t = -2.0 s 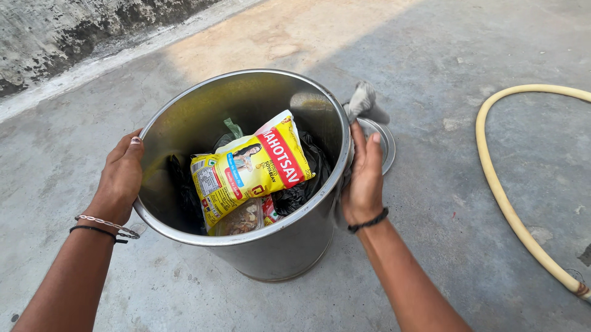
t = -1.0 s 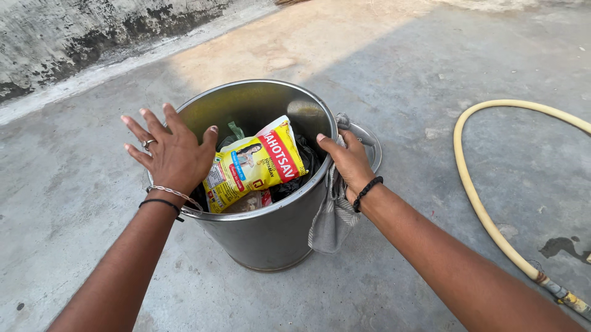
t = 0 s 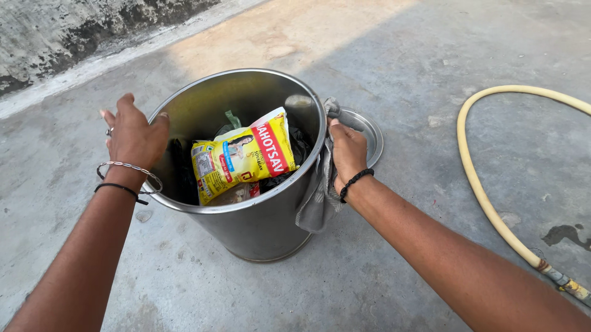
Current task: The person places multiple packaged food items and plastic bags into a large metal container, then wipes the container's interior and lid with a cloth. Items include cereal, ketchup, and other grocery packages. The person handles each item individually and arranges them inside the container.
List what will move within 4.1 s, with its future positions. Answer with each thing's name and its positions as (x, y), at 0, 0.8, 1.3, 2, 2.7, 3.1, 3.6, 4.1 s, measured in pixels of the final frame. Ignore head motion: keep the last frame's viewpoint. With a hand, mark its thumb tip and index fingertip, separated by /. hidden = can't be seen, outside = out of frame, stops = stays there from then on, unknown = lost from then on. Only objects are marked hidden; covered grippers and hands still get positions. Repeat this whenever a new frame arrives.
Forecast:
large steel container: (240, 164) (220, 169) stops
round steel lid: (368, 136) (358, 130) (353, 131) (409, 99) (451, 183) (449, 174) (443, 168) (458, 136)
grey cloth: (319, 189) (404, 159) (379, 161) (422, 109) (455, 141) (449, 140) (431, 137) (464, 160)
left hand: (164, 118)/(128, 97) (350, 181)/(337, 160) (346, 185)/(344, 175) (409, 134)/(404, 126) (423, 172)/(406, 171) (402, 161)/(395, 163) (392, 153)/(384, 160) (392, 138)/(392, 134)
right hand: (329, 123)/(316, 120) (378, 162)/(371, 154) (360, 169)/(359, 166) (431, 115)/(429, 113) (437, 166)/(455, 131) (429, 133)/(424, 131) (434, 133)/(425, 111) (471, 111)/(463, 133)

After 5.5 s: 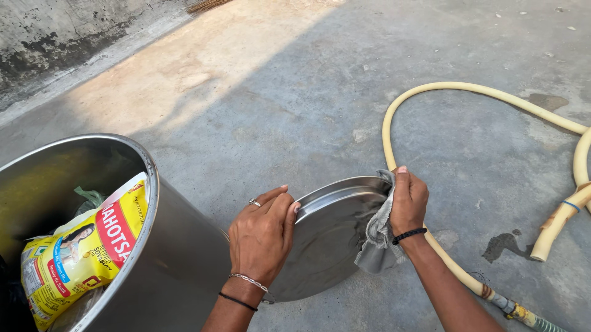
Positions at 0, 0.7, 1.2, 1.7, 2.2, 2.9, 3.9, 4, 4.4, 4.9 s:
round steel lid: (325, 238) (318, 246) (326, 258) (325, 246) (313, 254) (308, 234) (311, 230) (300, 235) stops
grey cloth: (380, 231) (376, 259) (393, 213) (388, 237) (354, 198) (339, 190) (294, 209) (320, 194) (303, 262) (341, 255)
left hand: (295, 201)/(284, 216) (272, 207)/(271, 197) (308, 216)/(296, 225) (283, 221)/(274, 235) (277, 215)/(268, 233) (263, 203)/(259, 224) (259, 192)/(271, 180) (260, 191)/(271, 179) (249, 198)/(260, 183) (250, 196)/(260, 181)
right hand: (403, 158)/(387, 176) (404, 195)/(392, 214) (318, 172)/(337, 202) (414, 177)/(401, 197) (267, 191)/(282, 198) (344, 147)/(344, 157) (276, 252)/(287, 214) (307, 227)/(318, 197) (287, 293)/(290, 269) (333, 252)/(337, 240)

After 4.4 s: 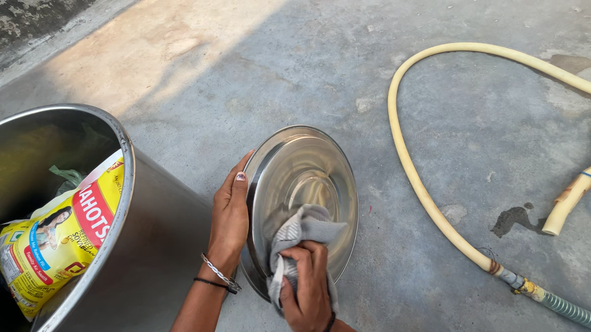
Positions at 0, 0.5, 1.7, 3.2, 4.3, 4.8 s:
grey cloth: (303, 240) (344, 231) (339, 197) (337, 241) (334, 187) (299, 163)
right hand: (286, 272)/(288, 247) (335, 228)/(340, 215) (337, 188)/(354, 167) (326, 248)/(337, 217) (332, 172)/(345, 147) (292, 165)/(304, 133)

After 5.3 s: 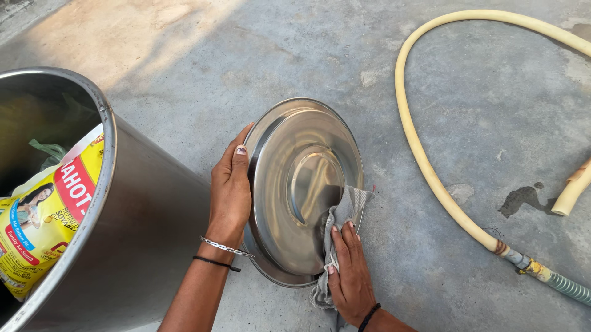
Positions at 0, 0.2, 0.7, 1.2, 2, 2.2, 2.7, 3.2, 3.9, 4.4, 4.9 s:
round steel lid: (301, 192) (306, 187) (300, 195) (301, 198) (304, 196) (313, 191) (308, 190) (307, 192) (316, 200) (331, 220) (366, 194)
grey cloth: (338, 231) (291, 208) (348, 211) (351, 197) (350, 212) (306, 185) (335, 203) (353, 170) (337, 153) (395, 202) (426, 190)
left hand: (242, 147)/(254, 130) (240, 148)/(255, 130) (239, 151)/(251, 134) (244, 148)/(255, 128) (251, 151)/(260, 135) (256, 153)/(264, 134) (252, 147)/(264, 132) (255, 139)/(265, 124) (260, 150)/(272, 133) (282, 175)/(303, 165) (270, 189)/(217, 162)
right hand: (329, 264)/(333, 224) (284, 254)/(280, 210) (336, 233)/(344, 204) (345, 190)/(356, 163) (340, 219)/(351, 191) (292, 218)/(295, 181) (319, 230)/(328, 197) (345, 158)/(358, 132) (326, 168)/(337, 133) (416, 113)/(398, 139) (470, 160)/(454, 165)

